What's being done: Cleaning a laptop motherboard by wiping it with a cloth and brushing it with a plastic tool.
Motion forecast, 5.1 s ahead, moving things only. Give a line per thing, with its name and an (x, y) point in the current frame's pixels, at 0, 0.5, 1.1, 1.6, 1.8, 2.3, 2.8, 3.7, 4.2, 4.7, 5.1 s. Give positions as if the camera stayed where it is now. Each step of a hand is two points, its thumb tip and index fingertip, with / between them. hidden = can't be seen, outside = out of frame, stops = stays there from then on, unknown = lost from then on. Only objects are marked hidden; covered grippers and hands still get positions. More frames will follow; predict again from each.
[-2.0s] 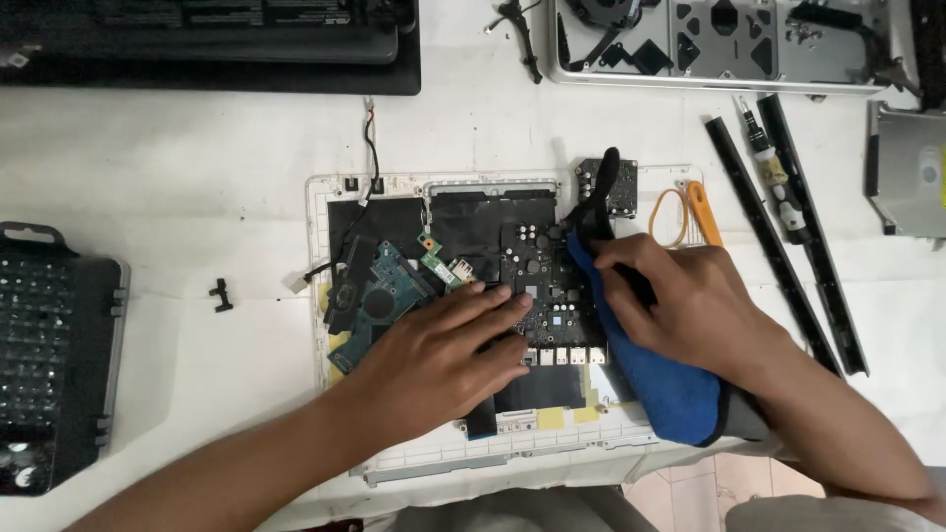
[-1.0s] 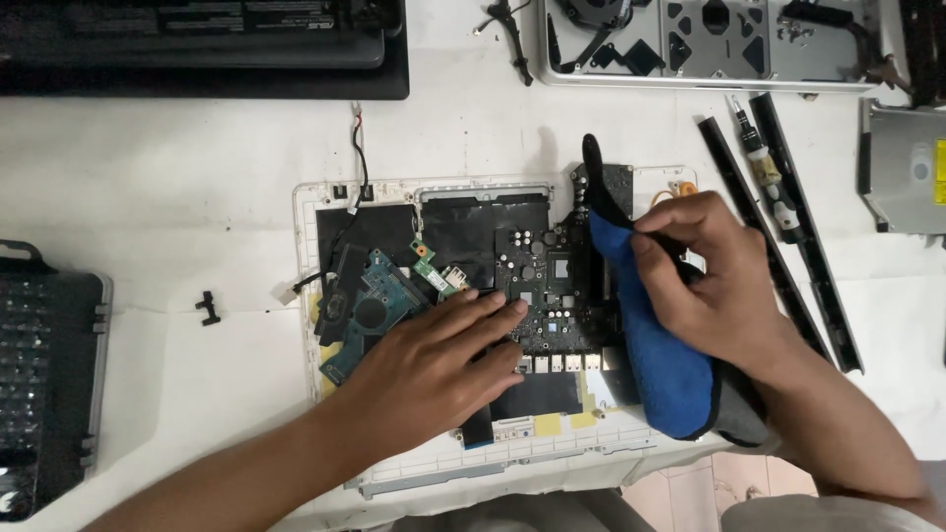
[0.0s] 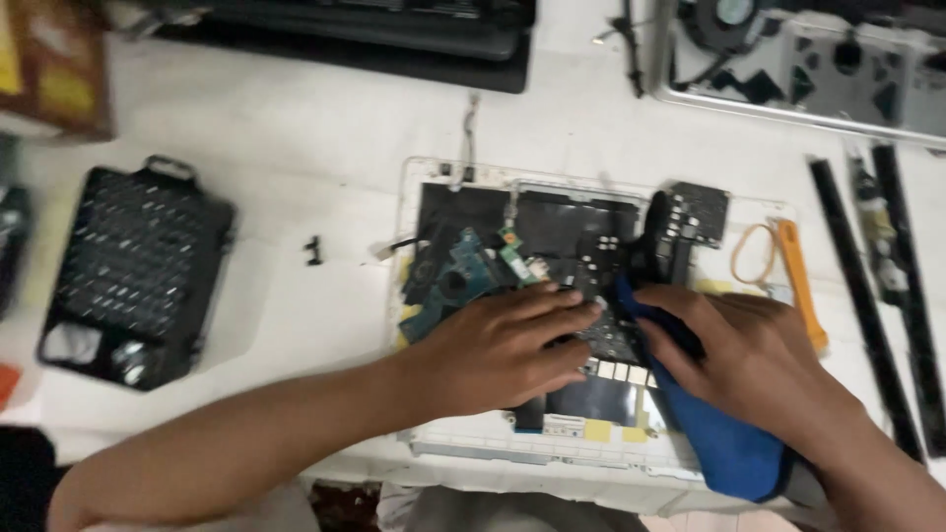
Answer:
blue and grey cleaning cloth: (709, 421) (658, 309) (625, 325) (623, 343) (650, 393) (673, 429) (675, 433) (694, 440) stops
left hand: (577, 380)/(580, 355) (607, 377)/(620, 345) (579, 385)/(582, 358) (577, 383)/(582, 357) (572, 383)/(586, 356) (570, 381)/(561, 362) (568, 383)/(559, 363) (570, 385)/(563, 364) (569, 385)/(562, 364) (571, 382)/(560, 361) (575, 380)/(564, 362)
right hand: (645, 328)/(646, 292) (660, 330)/(663, 289) (630, 327)/(617, 295) (628, 323)/(619, 300) (623, 349)/(607, 298) (613, 349)/(597, 307) (614, 345)/(608, 312) (615, 349)/(606, 324) (612, 351)/(603, 319) stops

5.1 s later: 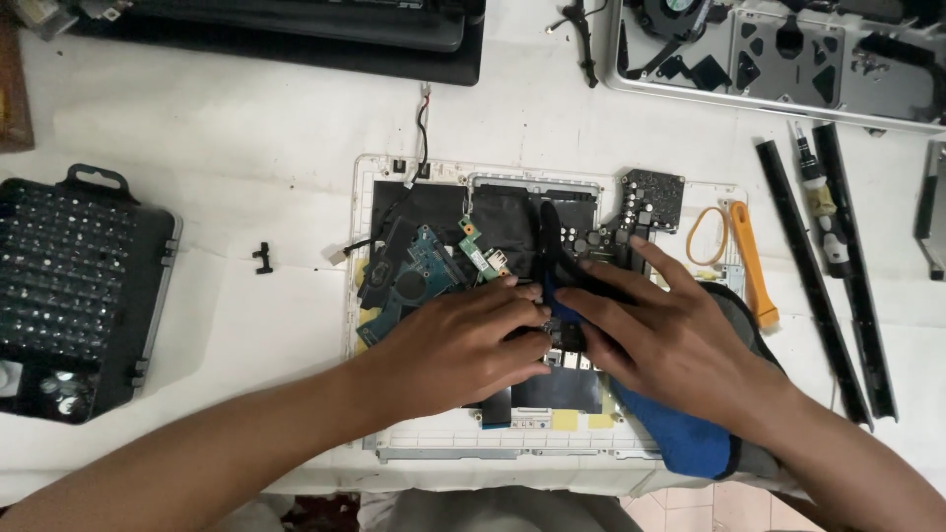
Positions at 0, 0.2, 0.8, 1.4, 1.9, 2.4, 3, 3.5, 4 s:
blue and grey cleaning cloth: (665, 414) (671, 390) (678, 410) (680, 414) (691, 385) (696, 420) stops
right hand: (583, 326)/(566, 296) (622, 303)/(631, 261) (588, 324)/(565, 291) (595, 324)/(578, 303) (677, 278)/(657, 281) (603, 357)/(591, 335) (610, 350)/(609, 342) (610, 344)/(606, 339) (639, 323)/(623, 327)

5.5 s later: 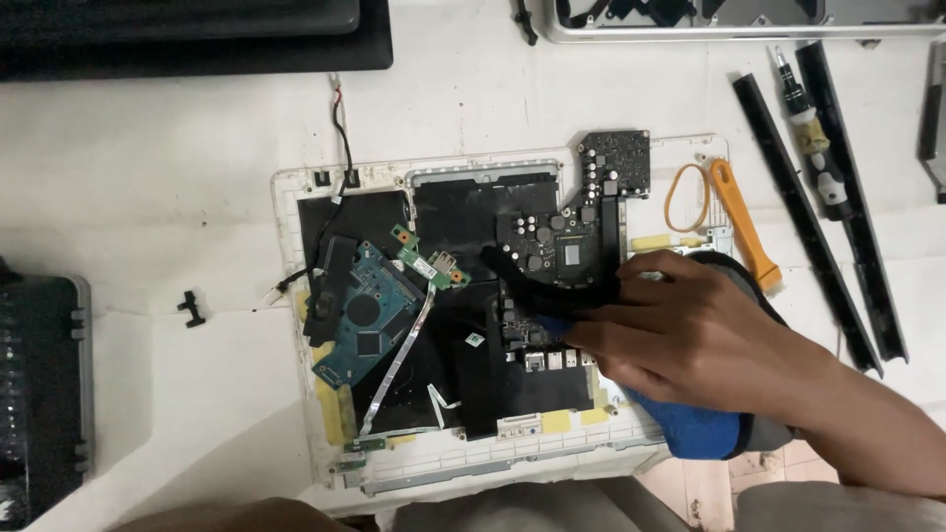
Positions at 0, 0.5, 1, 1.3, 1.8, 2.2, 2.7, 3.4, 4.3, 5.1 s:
blue and grey cleaning cloth: (686, 415) (683, 411) (677, 415) (674, 419) (684, 425) (670, 388) (671, 380) (677, 416) (690, 421) (692, 437)
right hand: (590, 341)/(576, 341) (591, 347)/(577, 339) (586, 349)/(573, 342) (580, 359)/(569, 342) (587, 352)/(574, 344) (607, 281)/(585, 265) (617, 263)/(597, 257) (622, 380)/(602, 339) (590, 383)/(578, 364) (616, 386)/(606, 392)

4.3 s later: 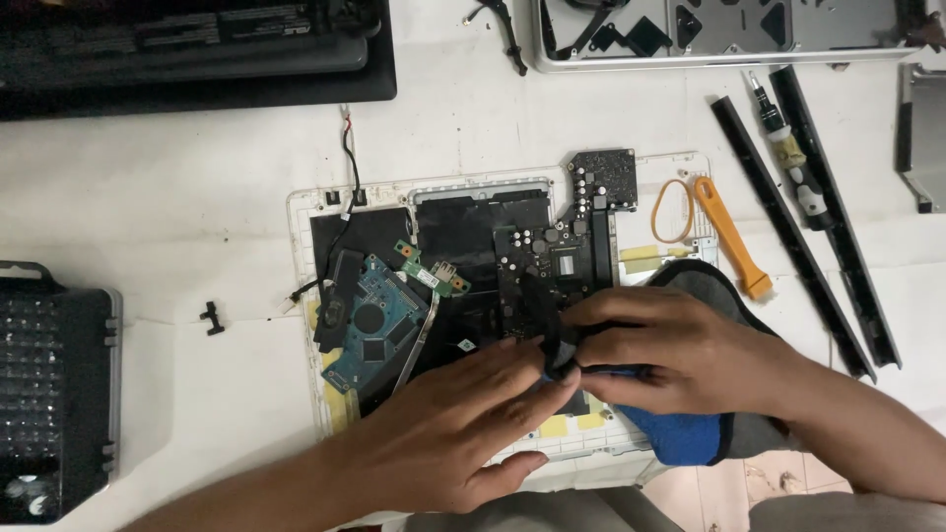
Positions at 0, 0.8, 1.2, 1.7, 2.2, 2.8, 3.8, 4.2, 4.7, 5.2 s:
blue and grey cleaning cloth: (680, 417) (681, 430) (675, 419) (681, 428) (677, 423) (690, 401) (680, 409) (683, 413) (683, 405) (695, 401)
left hand: (544, 459)/(572, 379) (549, 474)/(586, 408) (551, 466)/(590, 400) (548, 452)/(590, 402) (548, 457)/(587, 397) (534, 419)/(552, 364) (527, 411)/(552, 360) stops
right hand: (586, 382)/(574, 366) (607, 382)/(601, 391) (630, 367)/(631, 380) (588, 392)/(635, 389) (598, 384)/(628, 383) (641, 324)/(607, 333) (615, 333)/(597, 346) (626, 337)/(604, 349) (622, 324)/(608, 336) (632, 322)/(616, 333)

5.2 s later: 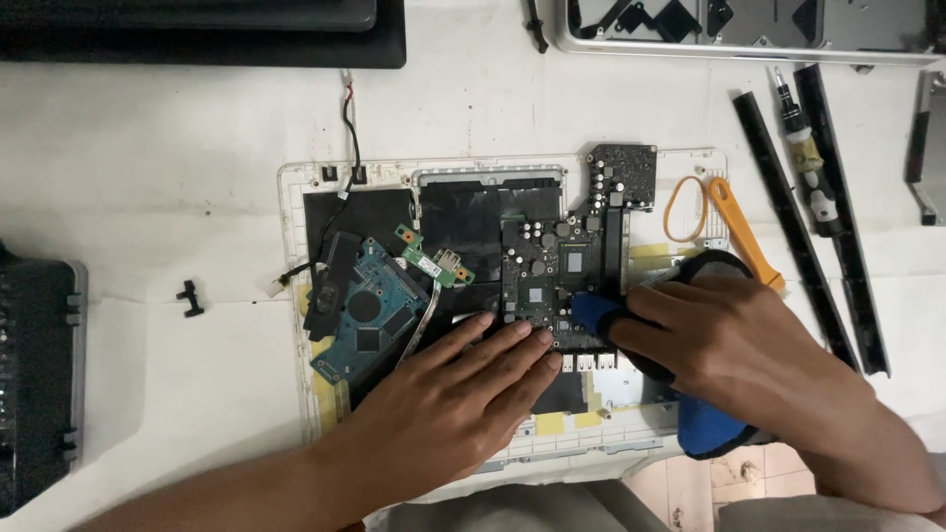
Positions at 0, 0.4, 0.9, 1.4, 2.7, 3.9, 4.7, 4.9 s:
blue and grey cleaning cloth: (698, 408) (688, 409) (700, 392) (694, 384) (718, 377) (707, 369) (711, 380) (713, 377)
right hand: (637, 323)/(620, 334) (625, 322)/(614, 334) (623, 301)/(625, 299) (617, 283)/(613, 288) (647, 279)/(651, 274) (629, 252)/(638, 257) (629, 288)/(636, 286) (634, 285)/(645, 282)

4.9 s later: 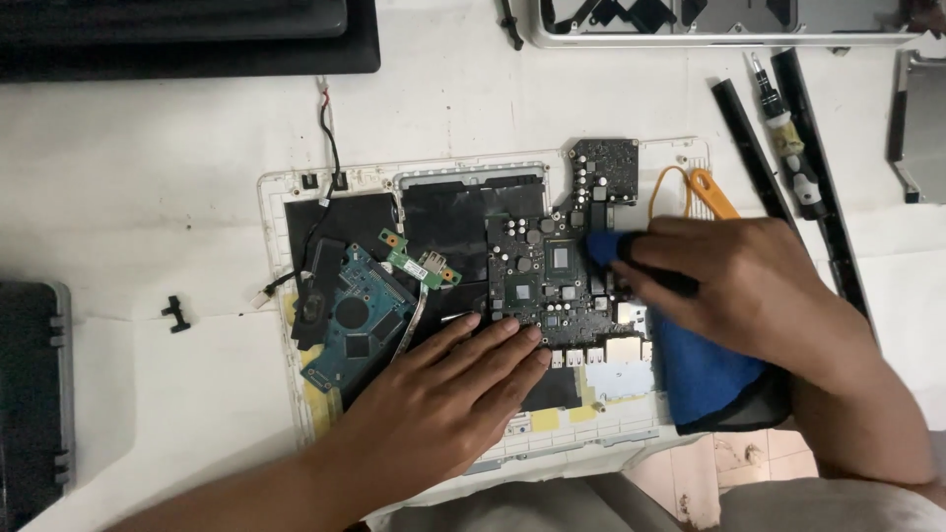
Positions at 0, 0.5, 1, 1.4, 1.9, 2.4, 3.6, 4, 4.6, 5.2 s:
blue and grey cleaning cloth: (701, 364) (718, 414) (674, 405) (670, 408) (667, 408) (726, 415) (741, 395) (707, 385) (702, 354) (685, 361)
left hand: (514, 405)/(544, 359) (516, 414)/(544, 373) (518, 411)/(533, 376) (514, 407)/(524, 370) (517, 407)/(523, 374) (514, 411)/(549, 364) stops
right hand: (619, 276)/(631, 272) (635, 389)/(641, 379) (595, 372)/(602, 378) (593, 379)/(605, 378) (581, 385)/(598, 379) (665, 384)/(648, 370) (668, 349)/(660, 334) (624, 307)/(628, 310) (615, 270)/(628, 267) (590, 280)/(598, 279)

